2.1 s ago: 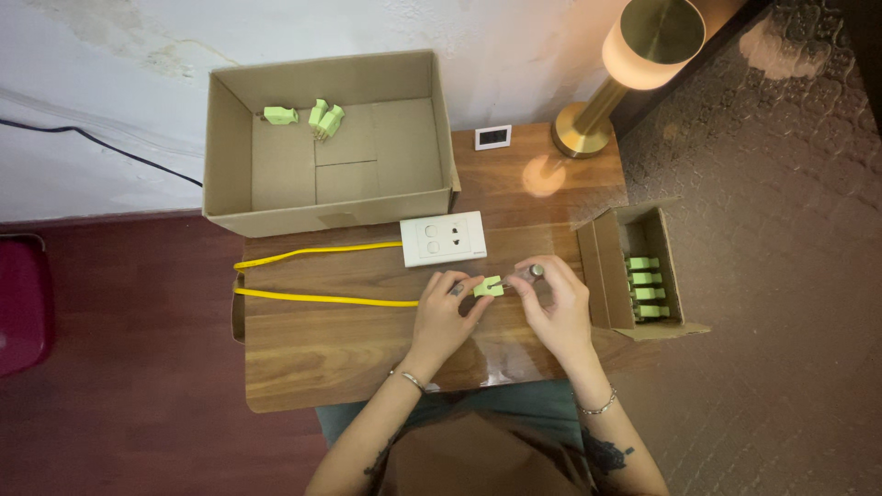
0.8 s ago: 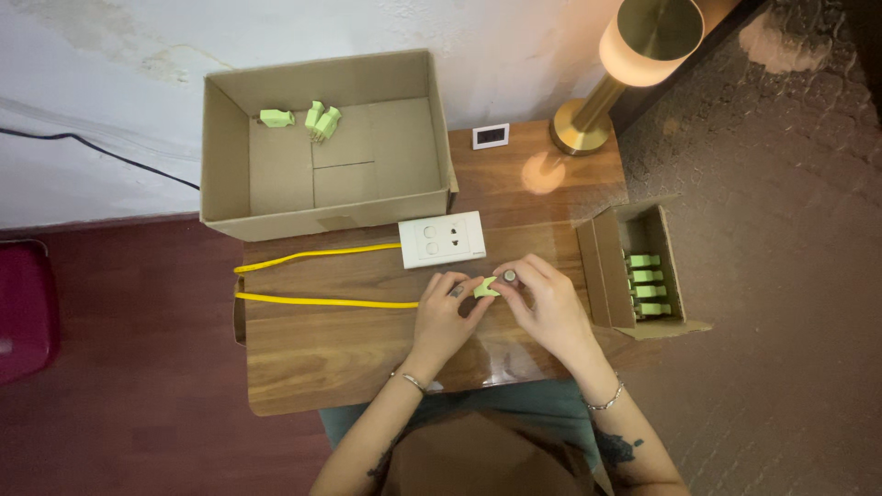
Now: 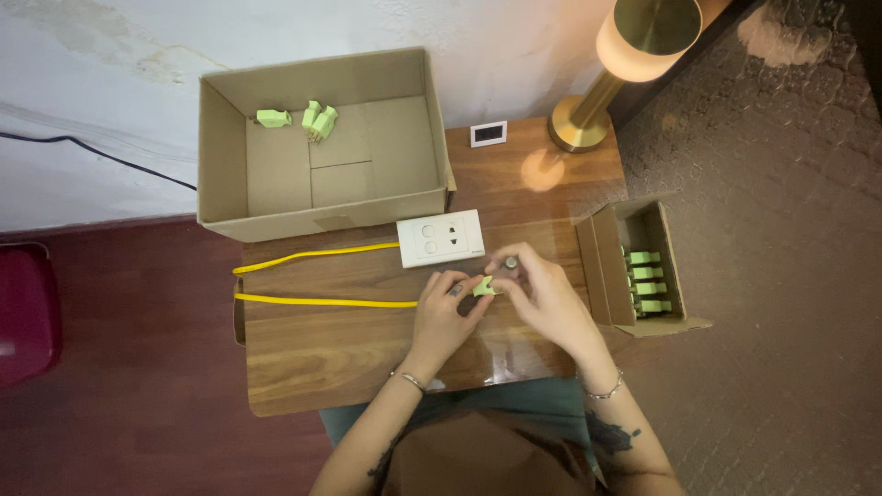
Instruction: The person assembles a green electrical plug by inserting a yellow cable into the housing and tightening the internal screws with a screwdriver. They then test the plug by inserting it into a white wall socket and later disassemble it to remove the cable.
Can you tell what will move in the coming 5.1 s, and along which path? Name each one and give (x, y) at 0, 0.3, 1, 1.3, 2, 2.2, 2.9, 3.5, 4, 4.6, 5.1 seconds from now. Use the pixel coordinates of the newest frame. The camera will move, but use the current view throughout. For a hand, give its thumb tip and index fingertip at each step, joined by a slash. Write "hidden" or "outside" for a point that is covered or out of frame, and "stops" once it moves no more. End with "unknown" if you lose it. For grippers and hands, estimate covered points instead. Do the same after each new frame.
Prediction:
right hand: (495, 282)/(487, 256) (489, 279)/(494, 266) (492, 280)/(492, 263) (493, 278)/(493, 267) (497, 283)/(485, 270) (499, 284)/(482, 265) (501, 279)/(483, 262) (496, 283)/(485, 272) (484, 291)/(491, 275) (498, 283)/(488, 255) (495, 283)/(486, 272)

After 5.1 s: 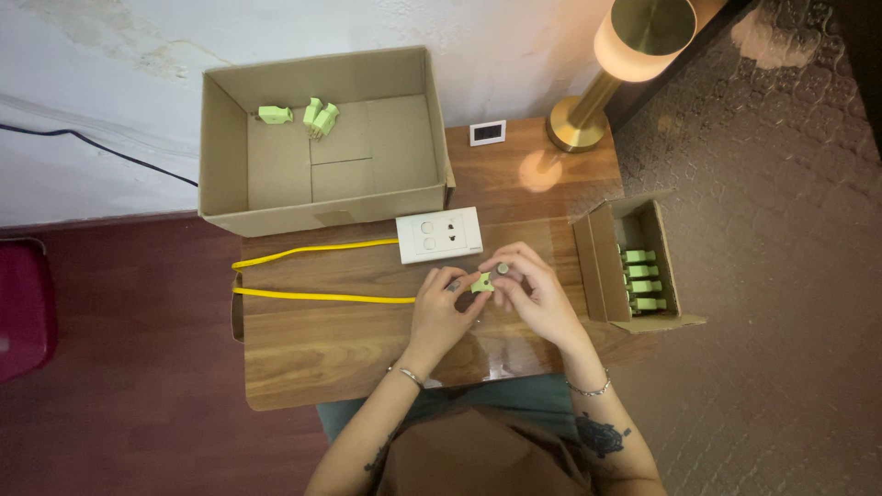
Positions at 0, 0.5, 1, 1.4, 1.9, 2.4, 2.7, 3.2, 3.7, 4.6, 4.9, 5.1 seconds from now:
clear-handled screwdriver: (499, 273) (502, 275) (498, 269) (500, 275) (506, 278) (499, 270) (502, 276) (496, 270) (495, 276) (502, 269) (506, 269) (524, 269)
right hand: (494, 277)/(485, 266) (483, 283)/(488, 268) (490, 283)/(487, 249) (490, 283)/(485, 272) (485, 287)/(494, 272) (495, 280)/(486, 254) (486, 284)/(491, 269) (491, 283)/(485, 257) (488, 282)/(486, 273) (495, 274)/(490, 255) (498, 273)/(497, 255) (515, 271)/(517, 255)

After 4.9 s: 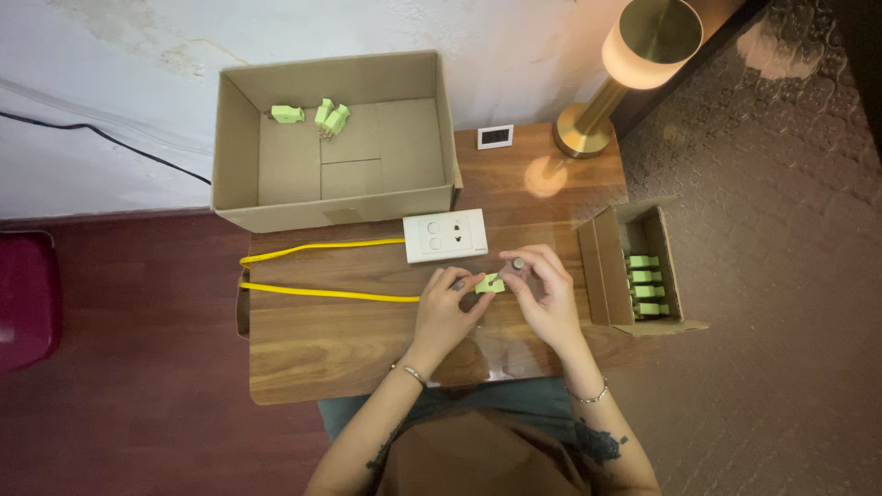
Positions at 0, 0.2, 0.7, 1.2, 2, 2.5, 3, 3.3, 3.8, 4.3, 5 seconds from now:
clear-handled screwdriver: (511, 269) (529, 269) (542, 249) stops
brass plug prong: hidden hidden (508, 283) (510, 284) (511, 294) (508, 301) stops
left hand: (490, 294)/(484, 278) (490, 294)/(484, 278) (490, 293)/(484, 277) (493, 294)/(485, 277) (487, 308)/(485, 287) (482, 312)/(483, 290) (463, 306)/(465, 300) stops
right hand: (503, 274)/(502, 255) (520, 272)/(522, 256) (542, 263)/(547, 262) (538, 272)/(535, 265) (521, 283)/(511, 275) (493, 307)/(494, 287) (493, 309)/(491, 287) (491, 309)/(492, 287) (503, 287)/(506, 265) (510, 281)/(501, 270) (508, 278)/(501, 271)

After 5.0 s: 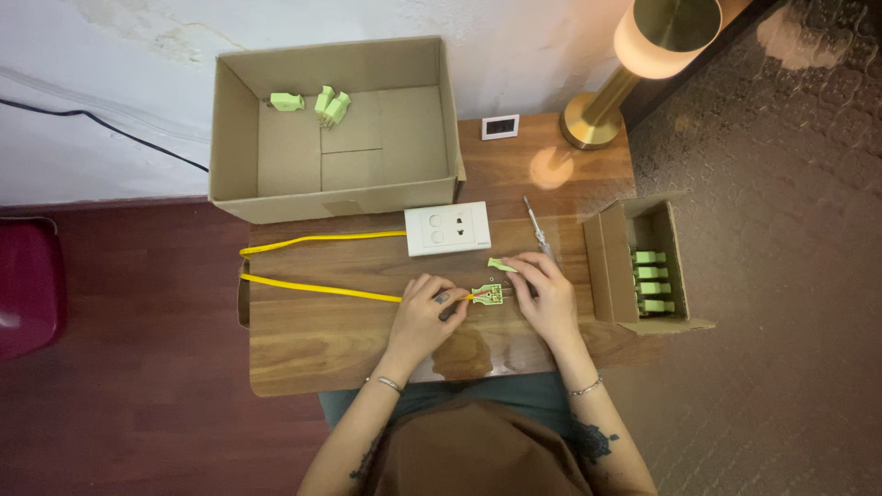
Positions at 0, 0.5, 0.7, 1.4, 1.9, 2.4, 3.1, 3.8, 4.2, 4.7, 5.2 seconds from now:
left hand: (463, 303)/(465, 297) (463, 303)/(465, 297) (463, 303)/(465, 297) (463, 304)/(465, 297) (464, 303)/(465, 297) (463, 303)/(465, 297) (463, 303)/(465, 298) (463, 303)/(465, 298) (463, 304)/(464, 298) (460, 310)/(462, 302) (446, 276)/(450, 271)
right hand: (510, 273)/(503, 266) (513, 275)/(505, 265) (515, 283)/(509, 279) (513, 290)/(511, 292) (518, 281)/(516, 282) (520, 280)/(516, 278) (509, 306)/(506, 299) (523, 287)/(521, 284) (500, 306)/(500, 289) stops

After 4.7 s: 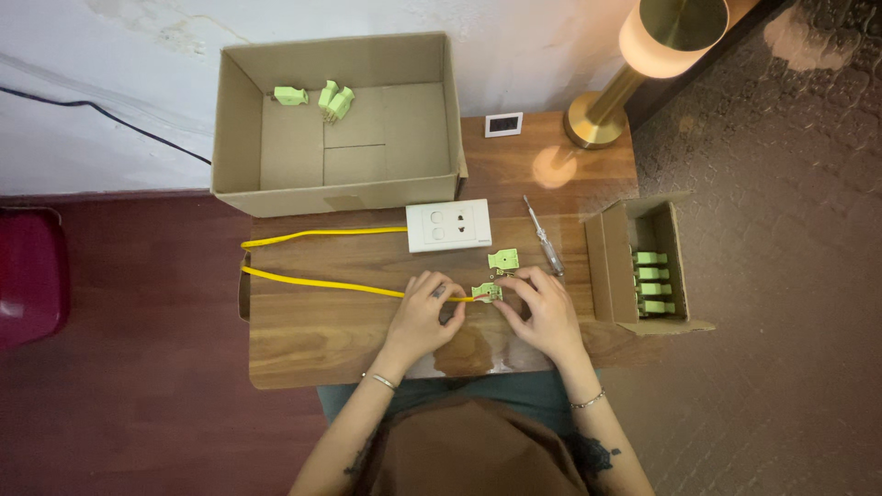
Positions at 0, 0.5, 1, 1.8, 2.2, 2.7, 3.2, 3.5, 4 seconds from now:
brass plug prong: hidden hidden hidden hidden (510, 277) (512, 277) (499, 293) stops
left hand: (460, 306)/(462, 299) (446, 272)/(450, 268) (442, 265)/(445, 261) (485, 308)/(483, 285) stops
right hand: (497, 305)/(499, 285) (497, 304)/(498, 285) (496, 304)/(498, 284) (497, 304)/(498, 284) (516, 288)/(513, 282) (521, 286)/(519, 283) (505, 300)/(502, 296) (505, 299)/(503, 296) (515, 285)/(513, 283)

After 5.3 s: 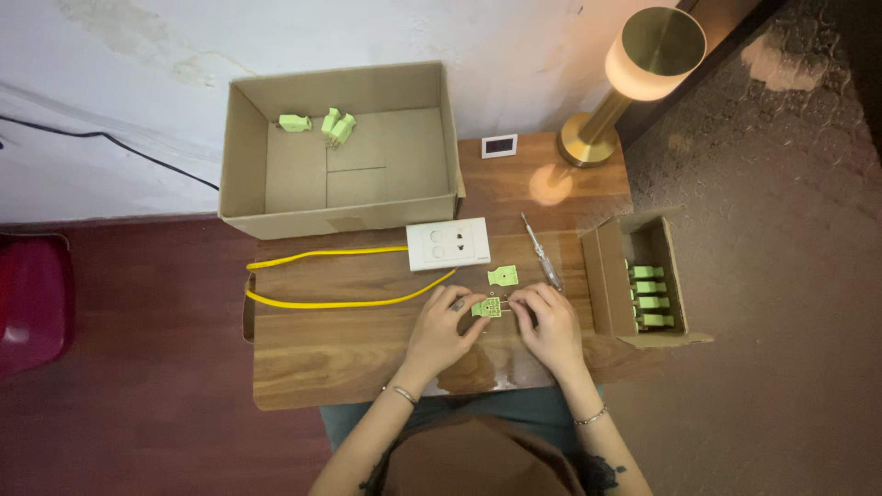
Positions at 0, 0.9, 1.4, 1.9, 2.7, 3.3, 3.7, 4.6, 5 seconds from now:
green plug cover: (503, 276) (499, 276) (507, 277) (507, 274) (506, 284) (488, 308) stops
right hand: (511, 304)/(511, 303) (522, 293)/(501, 274) (523, 287)/(510, 274) (518, 284)/(514, 264) (508, 296)/(510, 274) (493, 321)/(492, 298) (493, 321)/(492, 298) (495, 321)/(495, 307) (497, 321)/(500, 307)

